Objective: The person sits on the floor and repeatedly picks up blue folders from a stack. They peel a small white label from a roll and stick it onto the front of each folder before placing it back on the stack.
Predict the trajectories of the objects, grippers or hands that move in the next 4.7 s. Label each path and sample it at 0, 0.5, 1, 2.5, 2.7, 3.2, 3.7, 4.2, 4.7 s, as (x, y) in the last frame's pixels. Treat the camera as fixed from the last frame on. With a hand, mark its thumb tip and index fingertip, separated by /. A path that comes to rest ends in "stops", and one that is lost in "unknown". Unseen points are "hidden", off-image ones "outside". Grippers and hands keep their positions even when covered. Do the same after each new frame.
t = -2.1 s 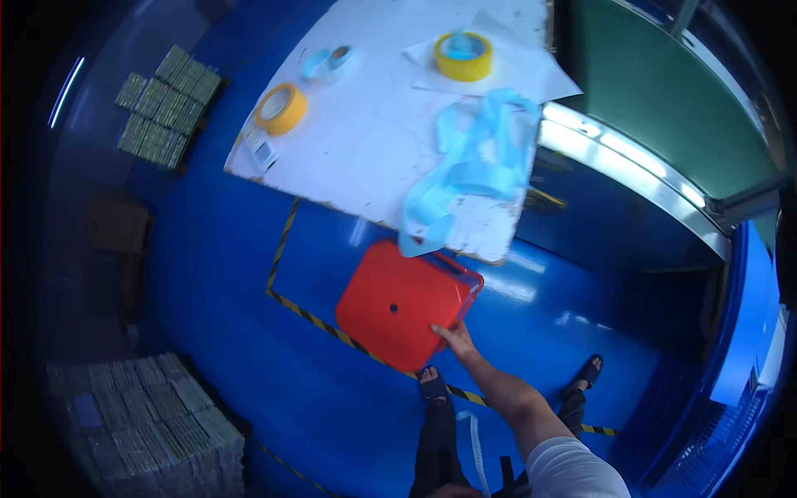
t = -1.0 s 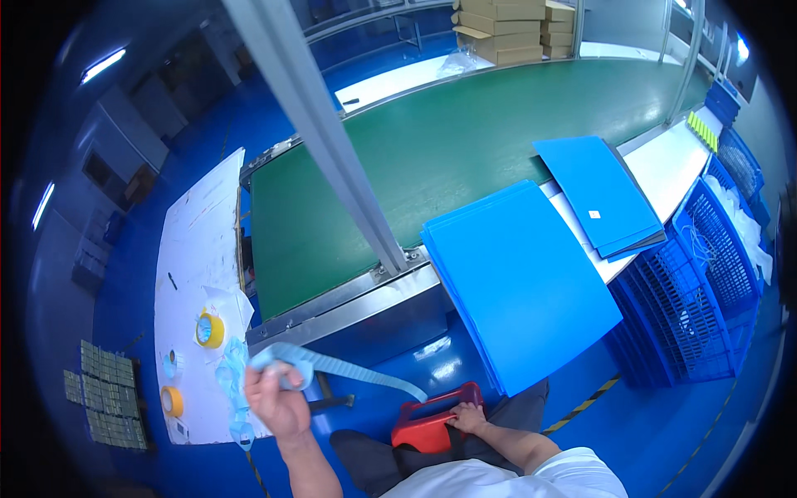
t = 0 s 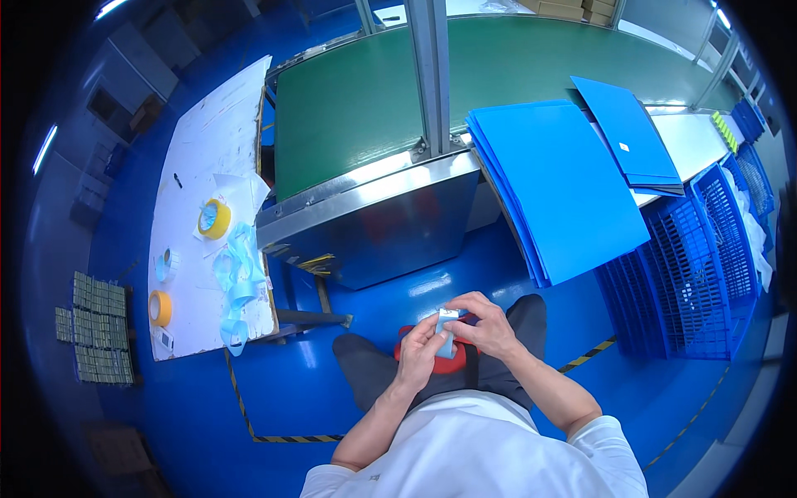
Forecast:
light blue label backing strip: (445, 334) (446, 336) (449, 334) (463, 340) (463, 342) (465, 341) (451, 327) (487, 309) (490, 322)
blue folder: (560, 187) (560, 187) (560, 187) (560, 187) (560, 187) (568, 187) (645, 119) (631, 133) (631, 133)
small white label: (448, 314) (447, 316) (449, 320) hidden (561, 238) (565, 241) (638, 136) (627, 151) (627, 151)
left hand: (444, 333)/(448, 315) (445, 333)/(450, 316) (447, 327)/(453, 320) (465, 333)/(470, 327) (465, 335)/(469, 330) (467, 330)/(472, 328) (453, 322)/(455, 315) (490, 302)/(492, 292) (488, 322)/(494, 305)
right hand: (450, 326)/(450, 307) (454, 323)/(451, 311) (460, 331)/(454, 317) (572, 229)/(573, 223) (564, 258)/(567, 238) (577, 280)/(578, 247) (644, 163)/(636, 143) (598, 259)/(595, 244) (499, 322)/(501, 301)

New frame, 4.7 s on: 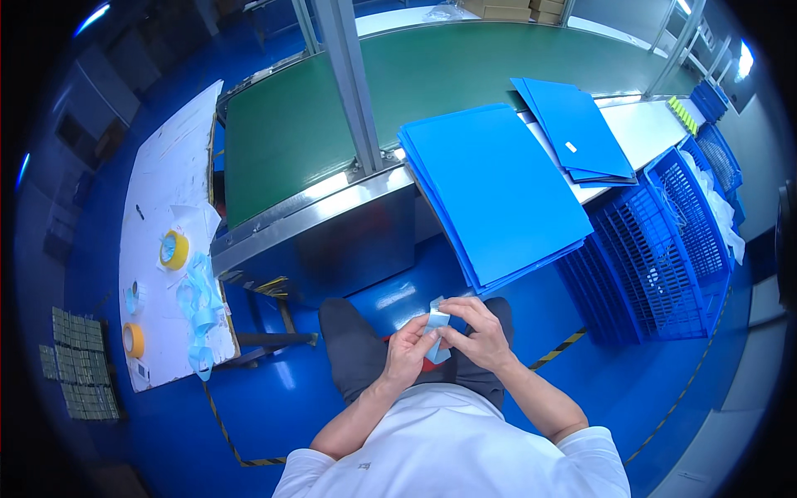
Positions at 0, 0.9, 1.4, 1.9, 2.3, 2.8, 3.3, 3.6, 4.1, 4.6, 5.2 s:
light blue label backing strip: (437, 331) (379, 349) (431, 349) (430, 346) (441, 344) (432, 350) (430, 351) (430, 351) (425, 344) (427, 332) (413, 342)
blue folder: (497, 190) (497, 190) (497, 190) (497, 190) (497, 190) (497, 190) (505, 184) (570, 115) (588, 136) stops
small white label: hidden (375, 335) (501, 219) (498, 222) (496, 223) (477, 243) (493, 244) (579, 160) (567, 152) stops
left hand: (434, 331)/(440, 314) (379, 345)/(383, 335) (429, 346)/(436, 338) (429, 339)/(433, 332) (440, 340)/(445, 332) (432, 344)/(435, 337) (427, 343)/(432, 337) (427, 342)/(430, 336) (424, 338)/(431, 330) (418, 328)/(423, 313) (413, 346)/(420, 335)
right hand: (444, 331)/(443, 310) (388, 338)/(382, 330) (508, 230)/(506, 225) (494, 294)/(492, 251) (504, 234)/(505, 225) (488, 288)/(485, 244) (516, 277)/(505, 248) (600, 193)/(590, 168) (578, 169)/(568, 152) (449, 319)/(441, 301) (424, 331)/(415, 324)

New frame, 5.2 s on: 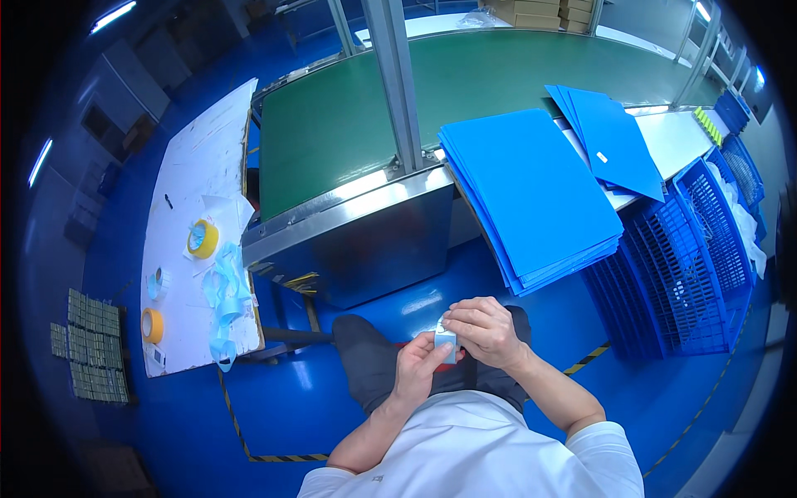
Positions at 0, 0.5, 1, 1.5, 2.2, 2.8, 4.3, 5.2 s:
light blue label backing strip: (445, 342) (452, 351) (456, 340) (455, 351) (459, 347) (466, 346) (446, 337) (446, 343)
blue folder: (532, 192) (532, 192) (532, 192) (532, 192) (538, 176) (616, 128) (608, 134) (608, 134)
small white label: (443, 326) (449, 334) (486, 287) (522, 235) (549, 211) (615, 142) (616, 158) (616, 158)
left hand: (445, 346)/(452, 336) (446, 346)/(452, 336) (453, 349)/(458, 339) (454, 350)/(462, 342) (461, 347)/(466, 341) (467, 344)/(472, 339) (442, 341)/(448, 329) (445, 342)/(453, 335)
right hand: (457, 331)/(449, 323) (457, 344)/(452, 331) (480, 323)/(477, 317) (530, 249)/(531, 233) (549, 255)/(552, 229) (613, 158)/(610, 148) (452, 322)/(448, 314) (456, 338)/(451, 328)

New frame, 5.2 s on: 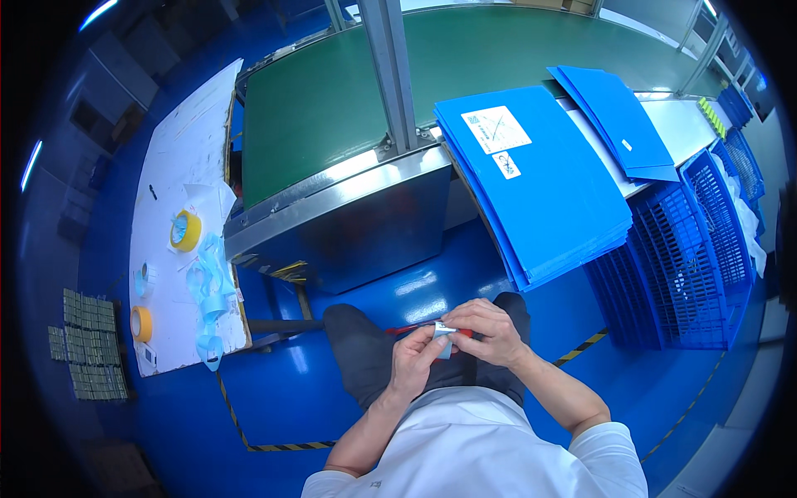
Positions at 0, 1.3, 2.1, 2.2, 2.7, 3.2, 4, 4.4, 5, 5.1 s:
blue folder with large white stickers: (533, 178) (533, 178) (539, 171) (560, 136) (625, 120) stops
small white label: (445, 327) (526, 236) (555, 222) (599, 188) (619, 148) stops
small white label: hidden hidden hidden hidden hidden hidden (440, 332) (440, 336) (441, 335) (457, 319)
left hand: (442, 339)/(451, 330) (456, 344)/(463, 336) (457, 346)/(463, 339) (456, 346)/(463, 339) (451, 342)/(456, 334) (446, 331)/(453, 318) (442, 344)/(449, 333) stops
right hand: (455, 336)/(450, 324) (514, 293)/(533, 241) (570, 263)/(564, 241) (617, 227)/(616, 205) (628, 166)/(620, 150) (505, 317)/(498, 308) (452, 326)/(446, 318) (453, 345)/(447, 330) (456, 338)/(451, 331) (460, 336)/(455, 329)

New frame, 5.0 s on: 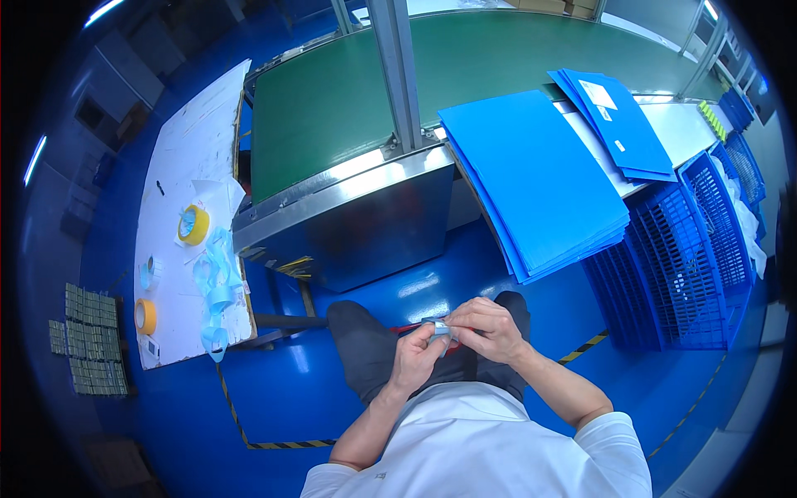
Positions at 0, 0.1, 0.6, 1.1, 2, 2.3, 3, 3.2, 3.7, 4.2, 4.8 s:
light blue label backing strip: (441, 332) (446, 335) (448, 339) (450, 335) (461, 330) (454, 334) (449, 323) (449, 314) (447, 339) (450, 328) (452, 330)
blue folder: (534, 178) (534, 178) (534, 178) (534, 176) (559, 130) (628, 62) (609, 119) (618, 120) stops
small white label: (442, 325) (457, 309) (529, 221) (526, 231) hidden hidden (608, 148) (617, 145) stops
left hand: (444, 338)/(453, 331) (447, 338)/(454, 330) (449, 341)/(456, 335) (453, 340)/(459, 333) (462, 330)/(467, 326) (460, 332)/(464, 325) (454, 318)/(456, 305) (452, 312)/(456, 297) (448, 335)/(457, 322) stops
right hand: (456, 330)/(451, 324) (460, 328)/(455, 321) (540, 232)/(541, 219) (520, 285)/(533, 234) (612, 195)/(611, 174) (677, 160)/(682, 147) (617, 145)/(615, 136) (549, 270)/(542, 253) (461, 326)/(449, 315) (460, 318)/(451, 307) (458, 330)/(454, 319)

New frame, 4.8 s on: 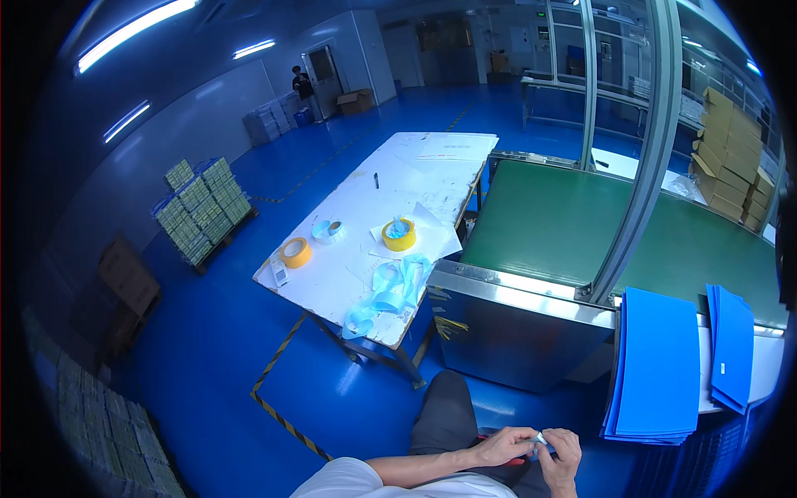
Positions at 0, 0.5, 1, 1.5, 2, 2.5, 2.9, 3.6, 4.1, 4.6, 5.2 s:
light blue label backing strip: (536, 446) (527, 452) (525, 454) (520, 458) (520, 460) (519, 461) (520, 463) (524, 461) (528, 460) (525, 461) (521, 458)
blue folder: (658, 364) (658, 364) (658, 364) (658, 364) (658, 364) (657, 367) (653, 372) (675, 355) (651, 367) (650, 369) (746, 322)
small white label: (540, 438) (536, 441) (585, 426) (633, 406) (647, 397) (634, 404) (627, 415) (672, 395) (624, 413) (625, 419) hidden
left hand: (533, 445)/(541, 445) (533, 448)/(540, 446) (525, 452)/(533, 448) (522, 456)/(528, 453) (524, 456)/(529, 454) stops
right hand: (541, 447)/(546, 438) (544, 445)/(546, 442) (632, 417)/(635, 411) (630, 417)/(638, 408) (647, 407)/(652, 400) (611, 440)/(639, 410) (611, 443)/(636, 412) (669, 416)/(679, 397) (627, 446)/(630, 415) (628, 447)/(630, 432) (736, 415)/(746, 398)

